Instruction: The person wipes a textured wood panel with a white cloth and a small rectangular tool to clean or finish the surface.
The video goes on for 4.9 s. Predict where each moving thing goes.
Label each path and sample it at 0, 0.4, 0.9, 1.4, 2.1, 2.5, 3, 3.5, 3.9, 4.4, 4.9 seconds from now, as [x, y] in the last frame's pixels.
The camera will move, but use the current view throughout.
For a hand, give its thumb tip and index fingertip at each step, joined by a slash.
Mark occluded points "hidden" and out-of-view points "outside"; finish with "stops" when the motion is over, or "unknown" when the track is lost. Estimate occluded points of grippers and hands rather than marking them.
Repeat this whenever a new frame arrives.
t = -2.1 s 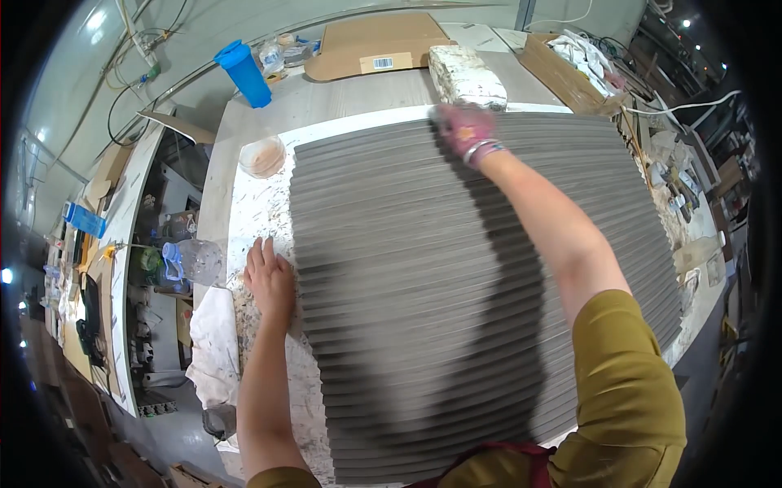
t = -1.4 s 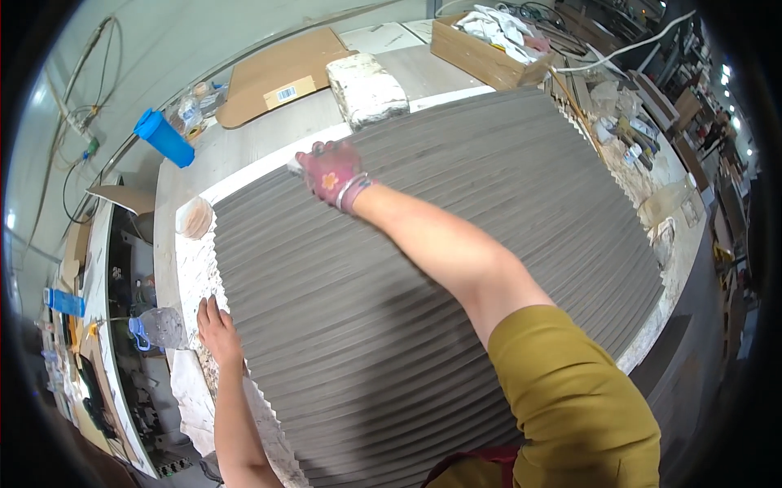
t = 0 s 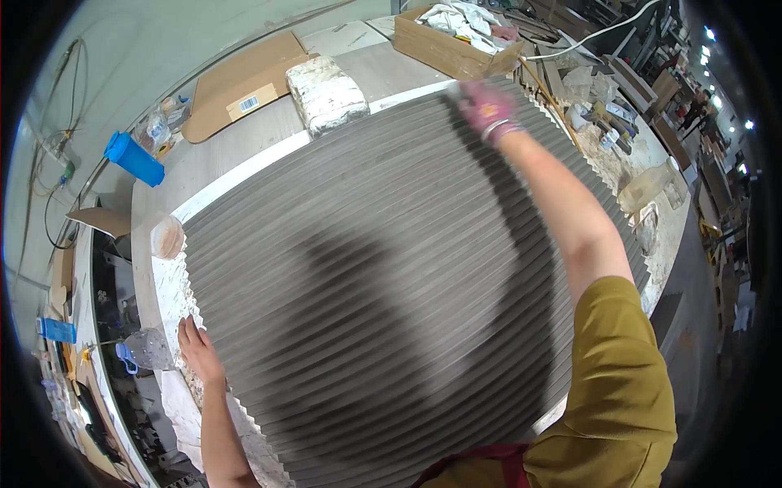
small white rectangular sanding block: [456, 93] [443, 100] [408, 113] [224, 232] [212, 235] [427, 105] [220, 294] [212, 292] [232, 270] [356, 192] [410, 191]
left hand: [200, 332]/[189, 319] [199, 332]/[188, 319] [201, 334]/[189, 321] [201, 332]/[189, 319] [202, 332]/[189, 320] [202, 330]/[189, 319] [205, 330]/[190, 319] [203, 329]/[188, 318] [210, 321]/[194, 310] stops
right hand: [459, 101]/[462, 89] [451, 114]/[447, 103] [423, 121]/[413, 106] [230, 233]/[239, 226] [221, 231]/[229, 213] [435, 104]/[435, 100] [241, 299]/[224, 290] [235, 301]/[217, 280] [251, 277]/[234, 261] [370, 209]/[360, 184] [425, 203]/[415, 184]

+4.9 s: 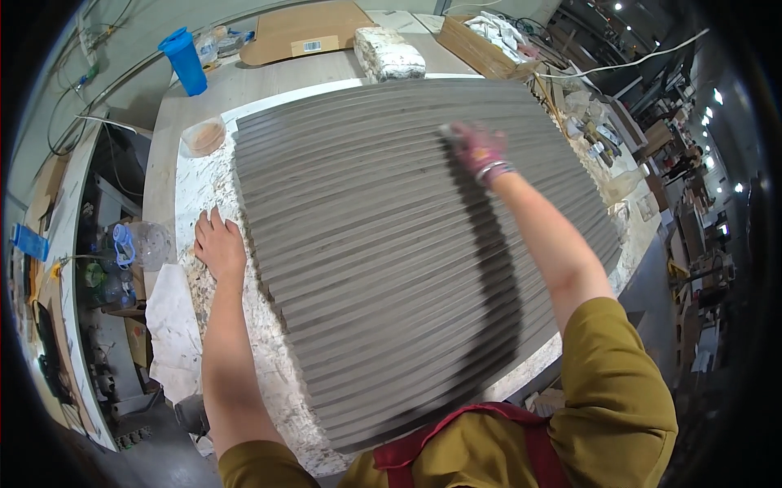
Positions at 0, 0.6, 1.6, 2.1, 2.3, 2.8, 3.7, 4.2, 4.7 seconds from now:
small white rectangular sanding block: [448, 133] [397, 155] [508, 161] [468, 191] [373, 221] [264, 238] [466, 138] [565, 210] [446, 275]
left hand: [226, 224]/[213, 210] [224, 226]/[210, 212] [228, 222]/[210, 207] [223, 311]/[233, 308] [271, 417]/[273, 412] [355, 441]/[313, 428] [355, 443]/[311, 434] [346, 440]/[301, 427] [345, 435]/[307, 418]
right hand: [459, 144]/[453, 130] [412, 173]/[407, 147] [512, 170]/[515, 158] [473, 206]/[471, 183] [384, 240]/[384, 206] [276, 248]/[273, 233] [464, 147]/[464, 137] [570, 218]/[568, 208] [458, 295]/[455, 267]

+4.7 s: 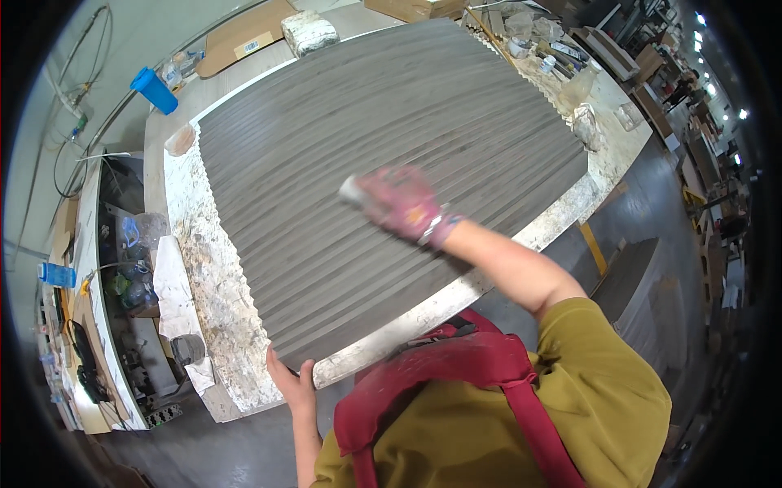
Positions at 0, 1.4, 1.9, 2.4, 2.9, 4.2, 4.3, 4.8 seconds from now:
small white rectangular sanding block: [353, 190] [473, 127] [261, 247] [286, 244] [263, 292] [493, 126] [478, 125] [499, 144]
left hand: [310, 362]/[275, 346] [310, 372]/[278, 352] [315, 364]/[278, 347] [315, 358]/[276, 347] [319, 358]/[278, 345] [302, 366]/[265, 354] [301, 366]/[263, 354] [296, 371]/[264, 358]
right hand: [369, 208]/[361, 182] [484, 139]/[479, 123] [285, 257]/[269, 241] [313, 250]/[296, 229] [287, 305]/[276, 291] [493, 138]/[494, 120] [481, 134]/[483, 117] [504, 158]/[501, 137]

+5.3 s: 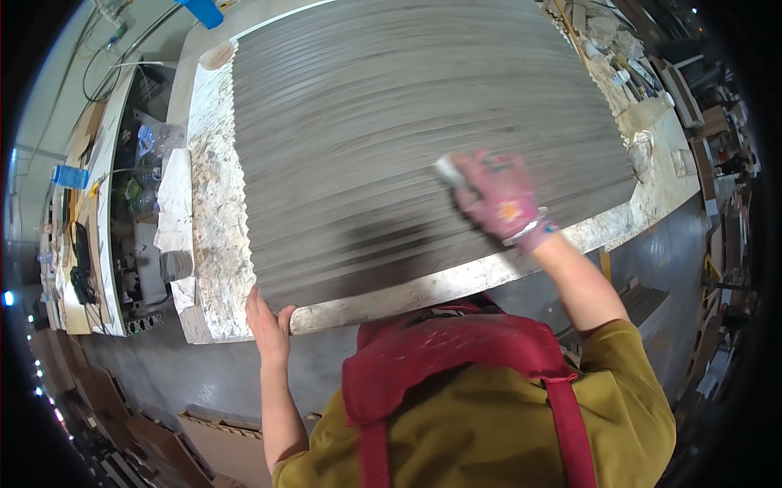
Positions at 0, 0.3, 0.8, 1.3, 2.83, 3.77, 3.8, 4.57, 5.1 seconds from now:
small white rectangular sanding block: [450, 171] [442, 176] [493, 159] [582, 146] [628, 134] [551, 140] [548, 142] [623, 137] [586, 115]
left hand: [290, 308]/[258, 289] [285, 313]/[256, 296] [376, 296]/[377, 293] [358, 292]/[363, 294] [351, 290]/[353, 294] [364, 298]/[367, 301] stops
right hand: [465, 191]/[460, 159] [455, 191]/[452, 163] [506, 178]/[504, 160] [586, 159]/[586, 146] [620, 135]/[622, 132] [572, 150]/[570, 133] [561, 158]/[557, 138] [624, 148]/[627, 131] [593, 126]/[591, 115]

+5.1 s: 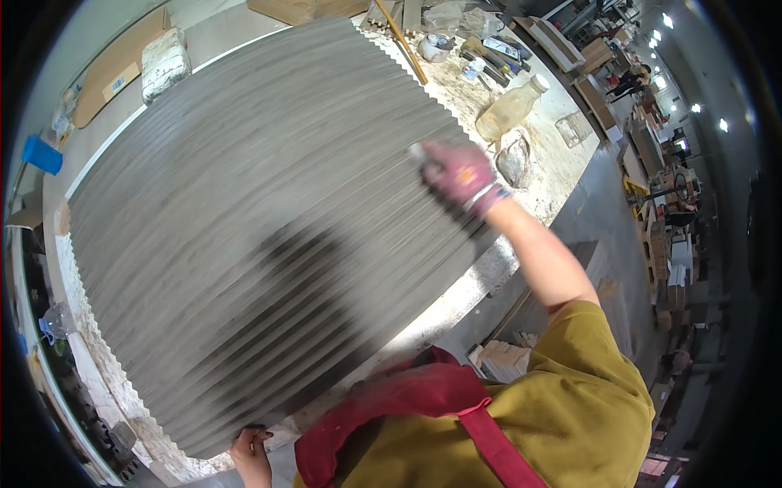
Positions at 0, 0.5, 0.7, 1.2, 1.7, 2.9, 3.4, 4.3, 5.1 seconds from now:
small white rectangular sanding block: [420, 155] [478, 131] [437, 152] [447, 153] [445, 150] [112, 270] [320, 98] [91, 260] [312, 72]
left hand: [256, 436]/[262, 433] [261, 435]/[264, 432] [262, 435]/[264, 432] [256, 433]/[260, 433] [260, 435]/[260, 434] [103, 321]/[101, 316] [108, 316]/[103, 311] [107, 324]/[102, 319] [102, 350]/[98, 342]
right hand: [431, 166]/[428, 151] [479, 140]/[479, 127] [446, 162]/[441, 134] [452, 162]/[452, 138] [448, 157]/[445, 134] [127, 273]/[114, 261] [322, 109]/[320, 85] [104, 263]/[95, 253] [312, 83]/[311, 70]

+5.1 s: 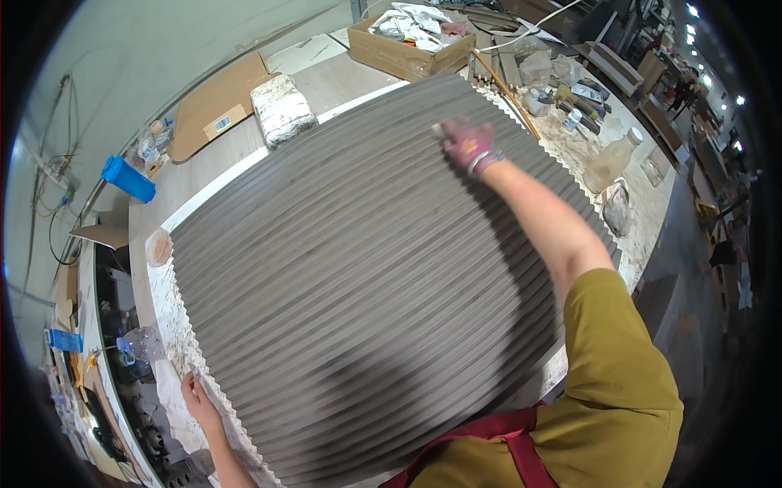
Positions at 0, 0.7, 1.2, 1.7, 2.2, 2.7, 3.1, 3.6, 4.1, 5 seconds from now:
small white rectangular sanding block: [440, 132] [367, 151] [470, 123] [497, 112] [422, 103] [340, 135] [400, 86] [427, 75] [418, 80] [424, 110]
left hand: [197, 382]/[192, 374] [229, 483]/[221, 482] [253, 483]/[252, 475] unknown
right hand: [442, 143]/[437, 130] [380, 151]/[376, 143] [472, 134]/[470, 121] [500, 118]/[499, 110] [424, 107]/[427, 101] [348, 133]/[344, 133] [406, 87]/[402, 85] [431, 77]/[430, 75] [429, 83]/[428, 79] [429, 114]/[427, 101]

